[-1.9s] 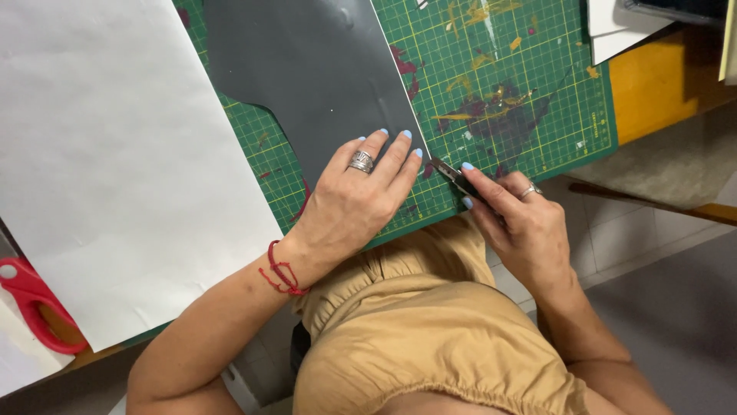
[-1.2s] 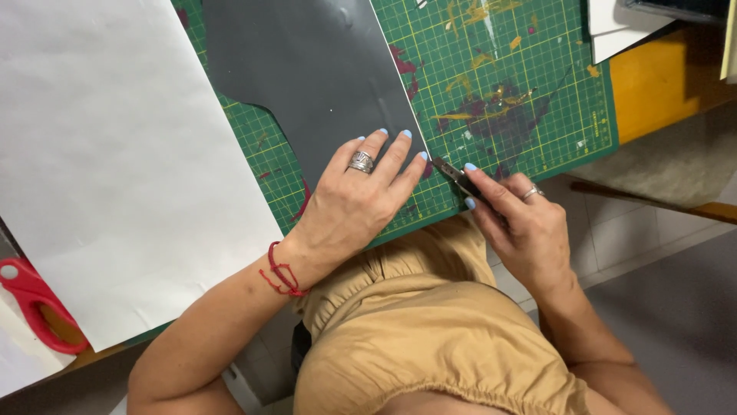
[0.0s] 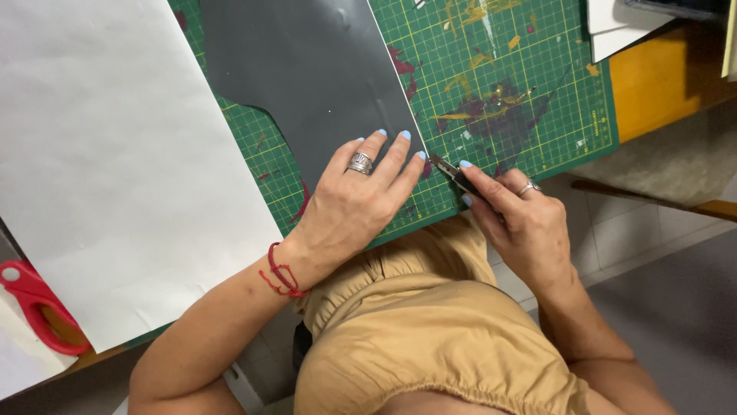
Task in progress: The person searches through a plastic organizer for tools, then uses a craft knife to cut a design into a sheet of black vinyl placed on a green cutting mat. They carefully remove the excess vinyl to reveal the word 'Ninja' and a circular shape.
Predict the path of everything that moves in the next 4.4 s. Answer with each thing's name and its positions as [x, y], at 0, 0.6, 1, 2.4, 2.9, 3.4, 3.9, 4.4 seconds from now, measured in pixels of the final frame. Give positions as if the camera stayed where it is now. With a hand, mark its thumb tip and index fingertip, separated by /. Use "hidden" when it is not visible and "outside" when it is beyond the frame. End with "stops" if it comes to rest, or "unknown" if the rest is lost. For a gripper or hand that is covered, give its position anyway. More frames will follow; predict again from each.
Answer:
left hand: [404, 165]/[415, 160] [400, 165]/[414, 156] [400, 167]/[415, 155] [394, 166]/[429, 150] [396, 167]/[424, 152] [391, 155]/[413, 145] [394, 164]/[420, 157] [411, 166]/[408, 156]

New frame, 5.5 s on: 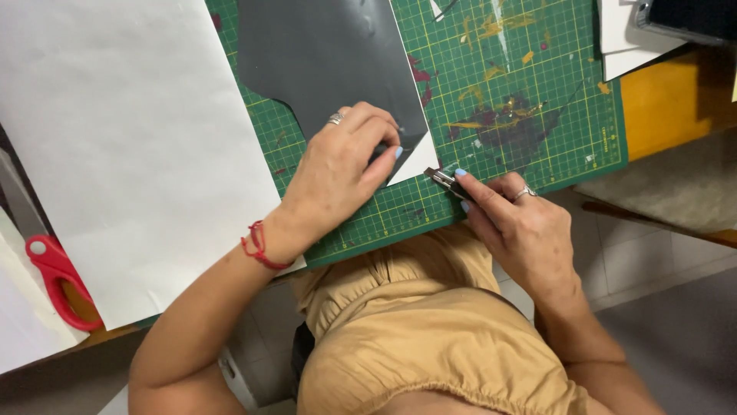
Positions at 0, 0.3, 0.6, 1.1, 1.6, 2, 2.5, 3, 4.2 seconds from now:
black vinyl sheet on white backing: [340, 85] [338, 85] [338, 86] [340, 84] [354, 83] [353, 84] [353, 78] [350, 77] [349, 64]
black and silver craft knife: [456, 188] [455, 188] [453, 186] [487, 221] [423, 245] [427, 248] [417, 239] [390, 205] [419, 212]
left hand: [395, 147]/[391, 148] [372, 137]/[368, 138] [345, 121]/[340, 118] [342, 100]/[341, 102] [377, 107]/[376, 112] [358, 62]/[359, 69] [355, 27]/[356, 30] [386, 86]/[377, 67] [362, 107]/[311, 88]
right hand: [473, 206]/[461, 179] [472, 208]/[459, 181] [473, 205]/[461, 179] [461, 210]/[470, 185] [421, 209]/[407, 207] [423, 212]/[410, 212] [414, 201]/[399, 199] [413, 165]/[370, 153] [449, 176]/[396, 167]

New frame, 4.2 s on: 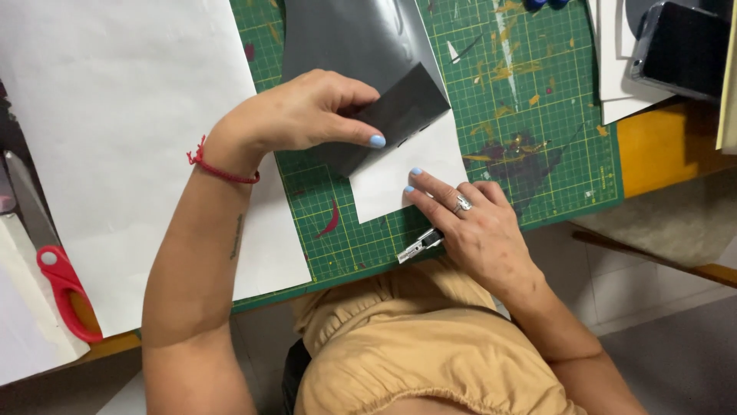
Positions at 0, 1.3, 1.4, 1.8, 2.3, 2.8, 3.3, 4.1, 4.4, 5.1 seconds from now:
black vinyl sheet on white backing: [373, 99] [380, 113] [381, 113] [380, 113] [380, 113] [380, 111] [379, 96] [376, 90] [371, 90] [375, 84]
black and silver craft knife: [431, 239] [433, 267] [434, 267] [435, 264] [436, 262] [440, 260] [483, 234] [573, 165] [675, 162] [657, 101]
left hand: [383, 138]/[337, 119] [397, 145]/[394, 104] [394, 142]/[392, 109] [391, 134]/[393, 106] [389, 128]/[396, 100] [392, 125]/[410, 94] [400, 128]/[419, 87] [398, 128]/[416, 89] stops
right hand: [460, 206]/[410, 194] [441, 233]/[409, 220] [439, 233]/[409, 220] [438, 231]/[411, 219] [439, 226]/[413, 216] [443, 224]/[415, 214] [477, 201]/[458, 186] [560, 164]/[512, 155] [660, 178]/[628, 185] [660, 116]/[644, 94]

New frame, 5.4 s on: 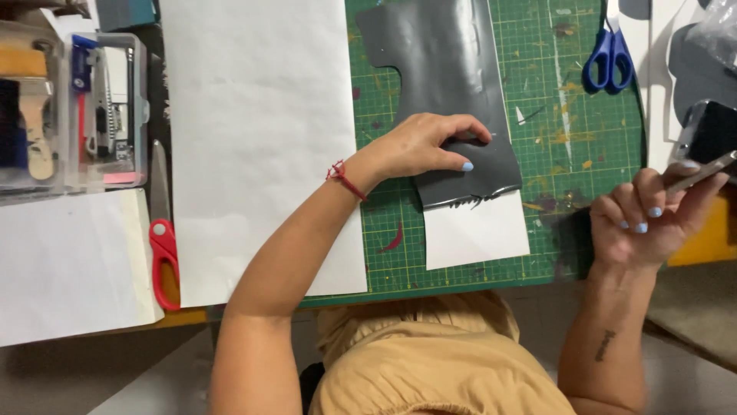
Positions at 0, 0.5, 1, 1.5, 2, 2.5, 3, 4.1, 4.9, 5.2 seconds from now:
black vinyl sheet on white backing: [454, 130] [455, 129] [455, 128] [455, 129] [455, 130] [455, 129] [456, 130] [455, 128] [461, 144] [462, 155]
black and silver craft knife: [698, 175] [689, 175] [690, 174] [695, 173] [696, 174] [697, 174] [703, 170] [707, 172] [487, 265] [472, 272]
right hand: [716, 185]/[686, 172] [709, 182]/[676, 171] [709, 180]/[675, 170] [715, 180]/[680, 170] [717, 180]/[682, 172] [717, 179]/[681, 172] [717, 179]/[684, 175] [720, 180]/[688, 172] [484, 272]/[489, 260] [473, 288]/[475, 273]

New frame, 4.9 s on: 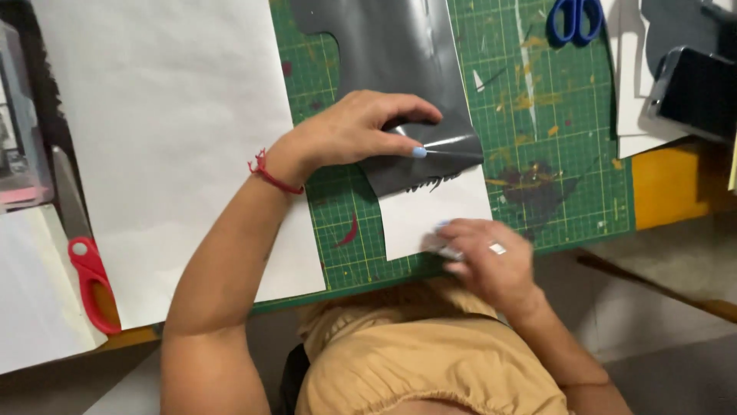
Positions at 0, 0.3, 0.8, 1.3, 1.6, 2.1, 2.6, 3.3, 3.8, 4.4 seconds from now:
black vinyl sheet on white backing: [409, 120] [410, 133] stops
black and silver craft knife: [447, 250] [429, 262] [431, 259] [435, 258] [444, 228] [437, 225] stops
left hand: [421, 152]/[439, 118] [416, 150]/[440, 117] [418, 142]/[427, 121] [416, 132]/[434, 121] [413, 137]/[436, 117] [414, 134]/[435, 123] [413, 132]/[436, 121] [412, 127]/[434, 116] [408, 123]/[432, 111] [408, 120]/[432, 107]
right hand: [443, 259]/[450, 245] [429, 282]/[435, 261] [433, 275]/[420, 236] [433, 273]/[438, 250] [444, 235]/[453, 219] [445, 222]/[447, 215] [451, 221]/[447, 218] stops

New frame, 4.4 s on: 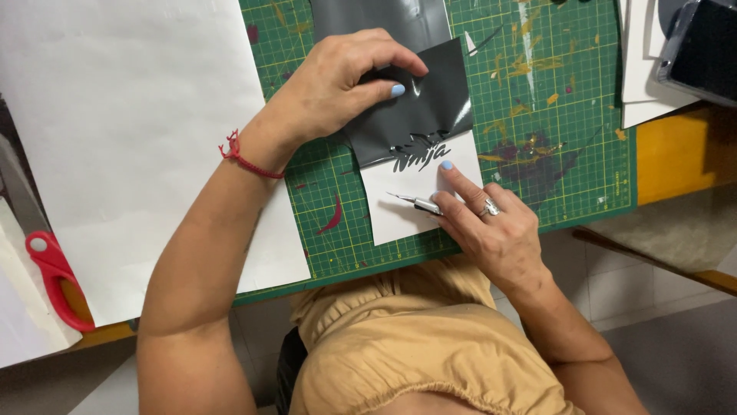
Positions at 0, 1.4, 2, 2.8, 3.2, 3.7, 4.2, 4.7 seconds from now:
black vinyl sheet on white backing: [400, 110] [400, 109] [401, 109] [401, 119] stops
black and silver craft knife: [428, 205] [427, 206] [386, 247] [390, 259] stops
left hand: [395, 89]/[421, 73] [396, 79]/[420, 65] [395, 97]/[424, 75] [386, 95]/[424, 79] [393, 90]/[424, 74] [396, 88]/[430, 74] [396, 81]/[427, 64] [387, 67]/[419, 53]
right hand: [445, 199]/[440, 198] [441, 202]/[436, 198] [403, 227]/[397, 213] [411, 243]/[398, 225] stops

